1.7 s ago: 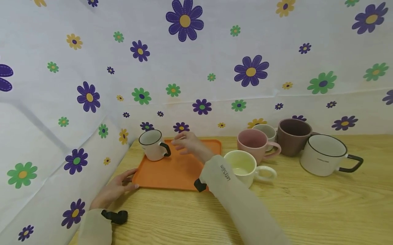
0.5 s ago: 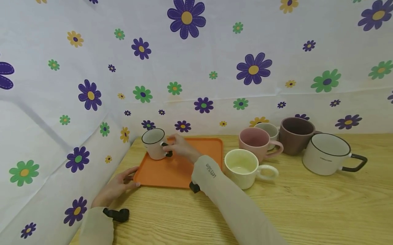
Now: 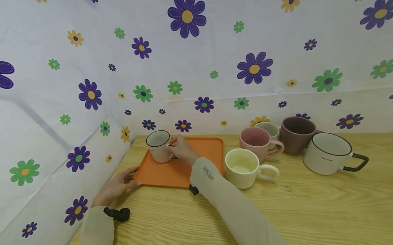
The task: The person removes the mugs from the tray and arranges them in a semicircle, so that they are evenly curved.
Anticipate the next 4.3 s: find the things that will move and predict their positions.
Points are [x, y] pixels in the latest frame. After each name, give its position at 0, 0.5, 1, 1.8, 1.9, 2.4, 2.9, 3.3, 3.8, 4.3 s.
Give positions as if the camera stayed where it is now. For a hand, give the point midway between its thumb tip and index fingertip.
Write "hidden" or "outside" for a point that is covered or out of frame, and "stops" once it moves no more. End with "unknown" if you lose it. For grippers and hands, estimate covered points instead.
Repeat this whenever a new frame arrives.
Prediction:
white mug with black rim and handle: [160, 146] [159, 148] [160, 146] [172, 133] [175, 133] [191, 128] [208, 128] [220, 130] [235, 130] [246, 135]
right hand: [170, 145] [171, 142] [174, 141] [187, 129] [190, 128] [208, 123] [224, 125] [237, 127] [252, 128] [265, 134]

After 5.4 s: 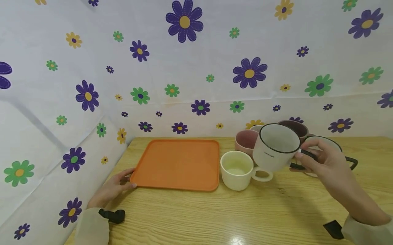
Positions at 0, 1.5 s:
white mug with black rim and handle: [276, 148] [315, 180]
right hand: [295, 151] [334, 182]

